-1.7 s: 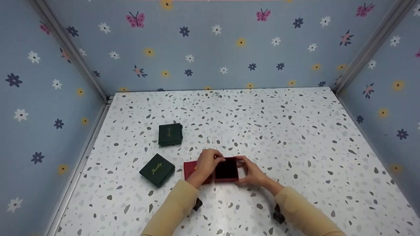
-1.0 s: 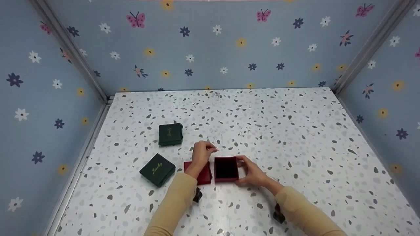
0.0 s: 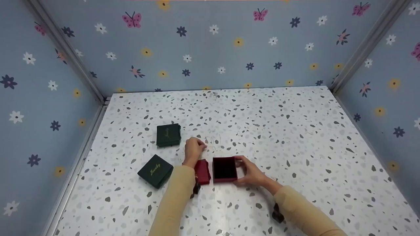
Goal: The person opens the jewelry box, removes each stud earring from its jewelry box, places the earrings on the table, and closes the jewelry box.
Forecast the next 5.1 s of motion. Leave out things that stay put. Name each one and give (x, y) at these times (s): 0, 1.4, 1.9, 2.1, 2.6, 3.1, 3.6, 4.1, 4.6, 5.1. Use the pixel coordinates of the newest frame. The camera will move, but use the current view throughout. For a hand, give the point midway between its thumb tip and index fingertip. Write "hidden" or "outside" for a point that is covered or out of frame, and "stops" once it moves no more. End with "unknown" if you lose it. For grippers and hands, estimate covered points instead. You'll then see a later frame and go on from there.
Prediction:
left hand: (201, 142) (201, 140) (201, 143) (201, 145) (201, 150) (200, 156) (201, 162) (201, 166) stops

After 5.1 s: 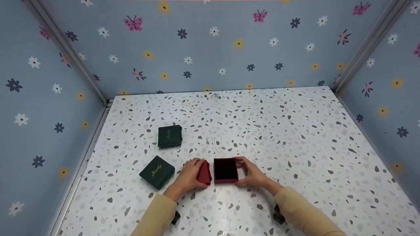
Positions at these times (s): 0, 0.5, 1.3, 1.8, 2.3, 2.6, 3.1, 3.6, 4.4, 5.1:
red jewelry box lid: (198, 173) (199, 173) (206, 172) (216, 169) (222, 167) (225, 167) (227, 167) stops
left hand: (202, 169) (202, 169) (209, 169) (219, 165) (224, 163) (227, 163) (231, 164) stops

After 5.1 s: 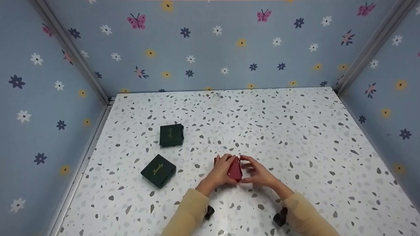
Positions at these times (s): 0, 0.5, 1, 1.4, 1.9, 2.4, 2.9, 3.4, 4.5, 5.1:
red jewelry box lid: (230, 168) (229, 168) (228, 168) (227, 169) (227, 169) (227, 169) (227, 170) (232, 169) (252, 167) (259, 163)
red jewelry box base: hidden hidden hidden (227, 173) (227, 173) (227, 173) (227, 174) (232, 173) (251, 171) (258, 167)
dark green jewelry box lid: (158, 170) (158, 170) (158, 170) (158, 170) (158, 170) (158, 170) (159, 169) (159, 170) (164, 169) (184, 170)
dark green jewelry box base: (159, 174) (159, 174) (159, 174) (159, 174) (159, 174) (159, 174) (160, 173) (161, 173) (165, 172) (185, 173)
left hand: (232, 165) (231, 164) (219, 159) (204, 159) (185, 159) (171, 160) (163, 160) (161, 162) (164, 163) (185, 165)
right hand: (236, 165) (235, 162) (225, 165) (222, 168) (222, 168) (222, 167) (222, 168) (227, 168) (247, 166) (253, 162)

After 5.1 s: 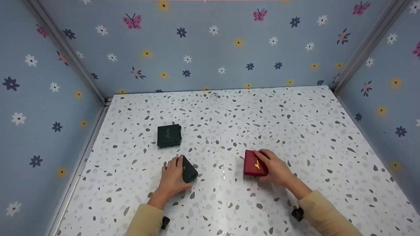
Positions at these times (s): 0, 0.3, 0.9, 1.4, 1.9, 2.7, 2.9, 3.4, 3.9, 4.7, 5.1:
red jewelry box lid: (257, 163) (259, 158) (267, 150) (274, 144) (282, 141) (292, 136) (295, 135) (297, 135) stops
red jewelry box base: (256, 167) (259, 162) (266, 154) (273, 148) (282, 144) (291, 139) (294, 138) (296, 138) stops
dark green jewelry box lid: (182, 170) (192, 170) (209, 169) (216, 171) (223, 172) (227, 174) stops
dark green jewelry box base: (183, 174) (193, 173) (210, 173) (218, 174) (224, 176) (228, 177) stops
left hand: (183, 165) (193, 166) (210, 165) (217, 168) (224, 170) (229, 172) stops
right hand: (251, 161) (254, 157) (261, 149) (269, 142) (277, 138) (288, 134) (291, 133) (293, 133) (293, 134) (286, 132) (279, 136)

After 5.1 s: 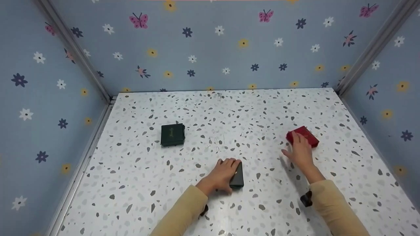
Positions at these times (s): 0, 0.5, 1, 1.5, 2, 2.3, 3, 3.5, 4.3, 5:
right hand: (283, 138) (273, 146) (260, 155) (250, 163) (243, 168) (240, 170) (237, 170) stops

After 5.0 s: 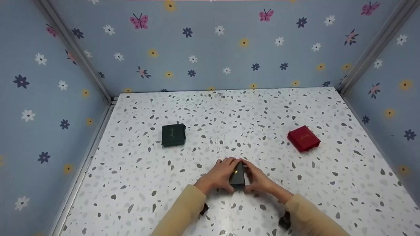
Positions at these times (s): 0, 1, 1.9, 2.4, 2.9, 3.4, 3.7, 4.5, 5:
dark green jewelry box lid: (232, 173) (231, 172) (226, 171) (213, 168) (203, 172) (200, 175) stops
left hand: (233, 171) (233, 171) (227, 168) (215, 166) (205, 169) (203, 173) unknown

